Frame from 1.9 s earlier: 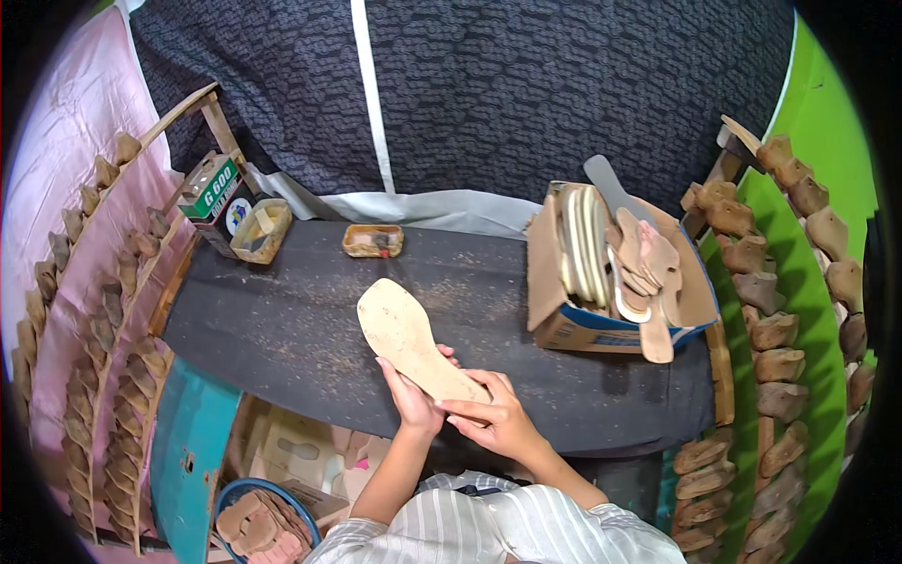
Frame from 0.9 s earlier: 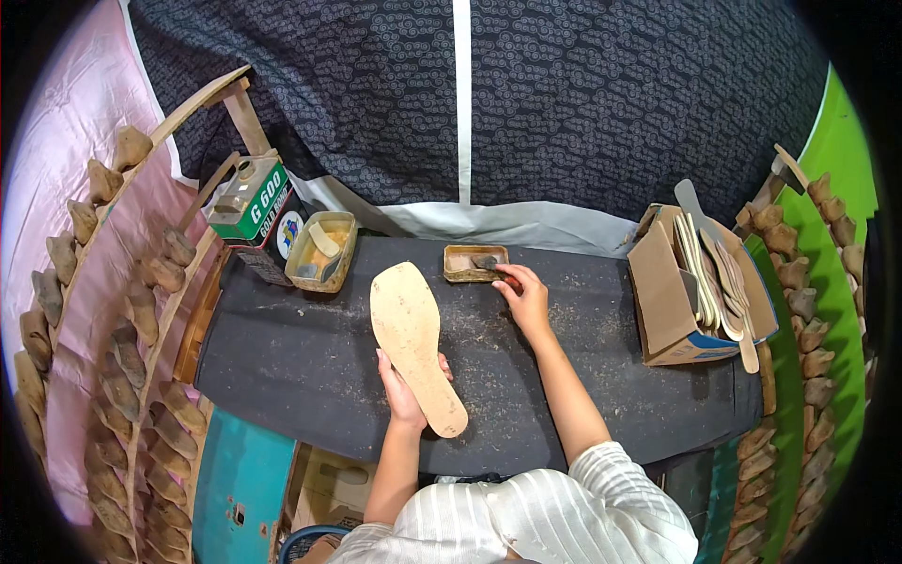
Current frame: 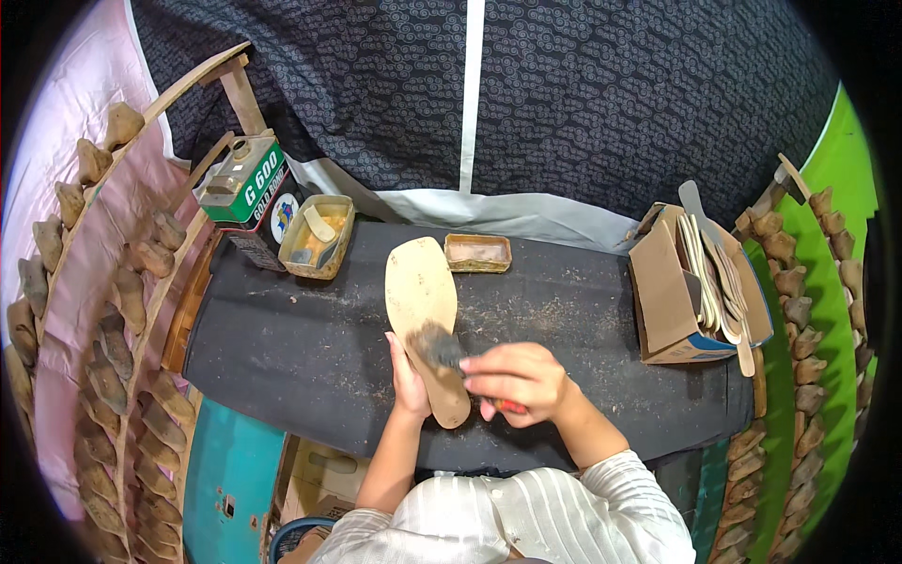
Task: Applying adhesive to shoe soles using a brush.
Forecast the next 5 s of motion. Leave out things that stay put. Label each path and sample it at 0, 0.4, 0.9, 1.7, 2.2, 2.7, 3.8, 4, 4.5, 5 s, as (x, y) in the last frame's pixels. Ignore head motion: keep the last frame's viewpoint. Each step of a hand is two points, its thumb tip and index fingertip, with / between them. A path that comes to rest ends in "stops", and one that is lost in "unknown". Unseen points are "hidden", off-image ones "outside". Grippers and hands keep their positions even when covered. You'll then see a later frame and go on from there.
tan shoe sole: (427, 327) (428, 327) (423, 339) (451, 359) (470, 349) (476, 343) (466, 347) (469, 346) stops
red-handled glue brush: (465, 368) (461, 370) (458, 396) (478, 364) (510, 344) (535, 308) (539, 321) (505, 359) (519, 342) (493, 365)
left hand: (376, 337)/(428, 318) (377, 331)/(432, 315) (377, 338)/(430, 325) (402, 356)/(466, 352) (425, 348)/(482, 346) (433, 338)/(491, 337) (421, 344)/(474, 337) (416, 345)/(471, 337) (421, 351)/(474, 340) (415, 352)/(475, 343)
right hand: (475, 402)/(473, 378) (473, 405)/(470, 388) (470, 422)/(466, 407) (484, 392)/(484, 376) (505, 383)/(506, 367) (520, 351)/(526, 331) (520, 370)/(525, 353) (511, 392)/(514, 376) (512, 386)/(512, 373) (494, 400)/(495, 387)

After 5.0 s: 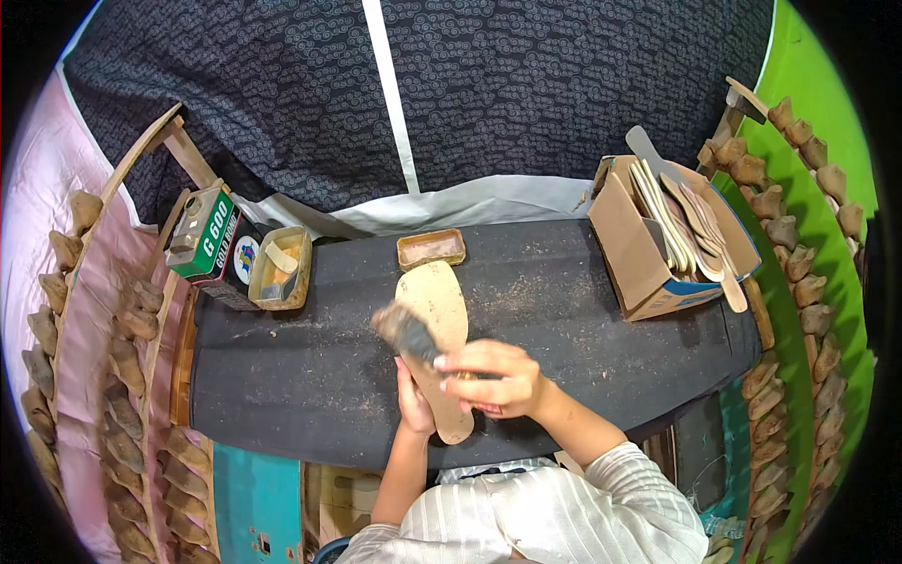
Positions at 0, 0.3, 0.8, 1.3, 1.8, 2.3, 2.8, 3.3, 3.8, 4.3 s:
tan shoe sole: (438, 350) (440, 358) (422, 350) (418, 351) (410, 348) (407, 353) (403, 352) (392, 347) (384, 335) (377, 331)
red-handled glue brush: (435, 360) (473, 315) (442, 351) (435, 352) (423, 370) (443, 323) (427, 376) (423, 399) (438, 407) (436, 399)
left hand: (384, 360)/(439, 340) (393, 360)/(453, 348) (371, 361)/(422, 336) (374, 359)/(428, 340) (362, 361)/(407, 333) (372, 362)/(423, 344) (355, 366)/(405, 339) (350, 358)/(402, 338) (352, 345)/(407, 330) (345, 344)/(395, 319)
right hand: (455, 393)/(449, 380) (472, 352)/(471, 336) (464, 392)/(455, 383) (465, 379)/(451, 369) (460, 402)/(446, 394) (456, 368)/(445, 356) (452, 406)/(440, 394) (441, 421)/(429, 409) (455, 429)/(445, 418) (455, 434)/(443, 421)

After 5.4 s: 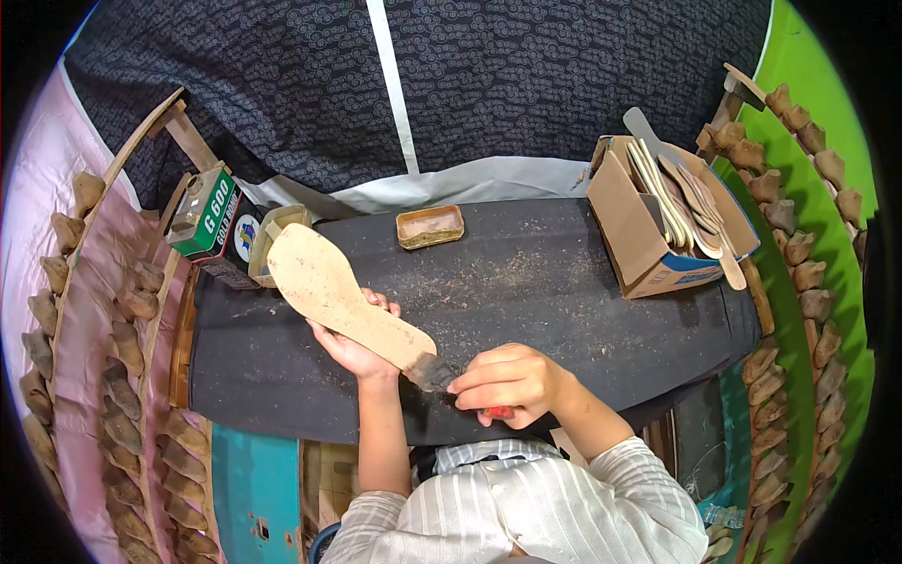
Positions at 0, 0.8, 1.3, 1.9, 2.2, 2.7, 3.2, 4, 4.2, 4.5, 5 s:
tan shoe sole: (341, 303) (390, 297) (383, 300) (415, 311) (412, 311) (414, 313) (420, 320) (418, 311) (416, 312) (416, 306) (401, 299)
red-handled glue brush: (458, 388) (454, 346) (468, 381) (476, 339) (476, 358) (470, 338) (474, 299) (430, 289) (443, 327) (426, 333) (447, 335)
left hand: (309, 319)/(349, 279) (348, 311)/(398, 287) (347, 311)/(402, 295) (373, 319)/(426, 303) (367, 319)/(422, 295) (366, 317)/(428, 305) (374, 320)/(436, 320) (372, 310)/(430, 300) (371, 311)/(418, 297) (364, 305)/(419, 292) (355, 300)/(409, 282)
right hand: (475, 410)/(464, 400) (475, 377)/(463, 361) (487, 394)/(473, 388) (494, 356)/(483, 345) (498, 366)/(484, 356) (487, 354)/(479, 341) (490, 318)/(482, 303) (451, 322)/(439, 307) (457, 346)/(443, 328) (451, 366)/(436, 355) (470, 365)/(455, 354)

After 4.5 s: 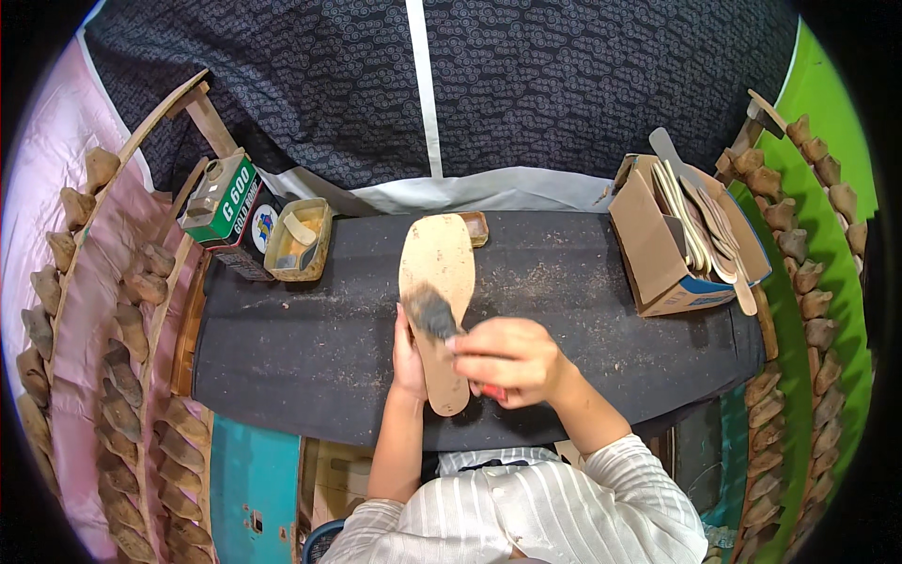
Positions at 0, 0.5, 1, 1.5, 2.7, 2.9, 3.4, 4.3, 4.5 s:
tan shoe sole: (438, 313) (424, 304) (410, 298) (394, 295) (409, 302) (388, 300) (377, 301) (429, 314) (444, 318)
red-handled glue brush: (454, 343) (475, 346) (462, 358) (483, 382) (472, 392) (489, 401) (488, 393) (496, 348) (512, 283)
left hand: (385, 308)/(441, 298) (376, 303)/(433, 288) (371, 301)/(420, 289) (358, 300)/(404, 278) (368, 307)/(423, 290) (352, 308)/(402, 285) (341, 309)/(389, 286) (386, 320)/(438, 301) (400, 322)/(454, 313)
right hand: (476, 376)/(464, 366) (495, 377)/(483, 365) (490, 386)/(473, 378) (507, 397)/(489, 391) (497, 413)/(484, 409) (508, 417)/(497, 411) (505, 405)/(494, 400) (522, 363)/(502, 353) (530, 311)/(519, 295)

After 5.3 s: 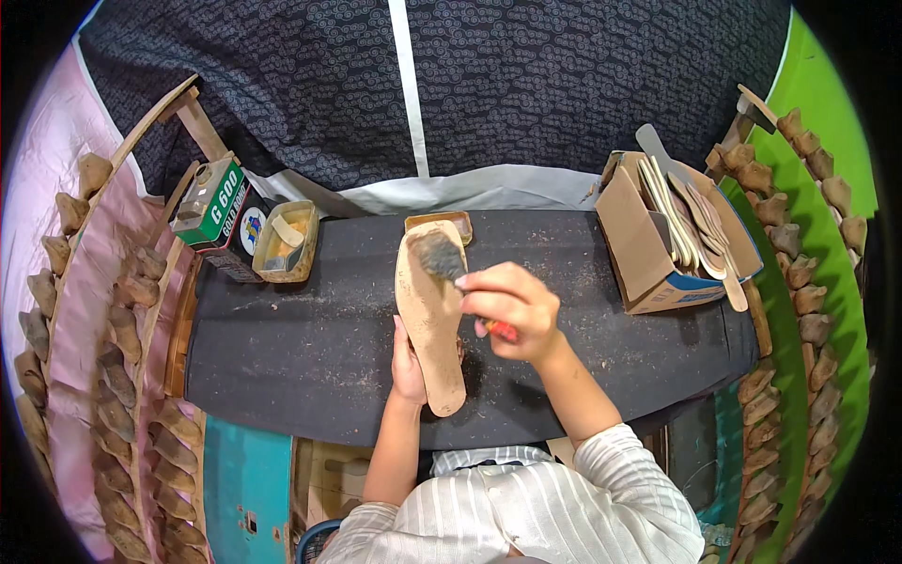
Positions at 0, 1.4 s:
tan shoe sole: (430, 316) (341, 322)
red-handled glue brush: (464, 283) (476, 348)
left hand: (389, 317)/(443, 305) (306, 338)/(349, 307)
right hand: (471, 316)/(469, 301) (508, 348)/(484, 347)

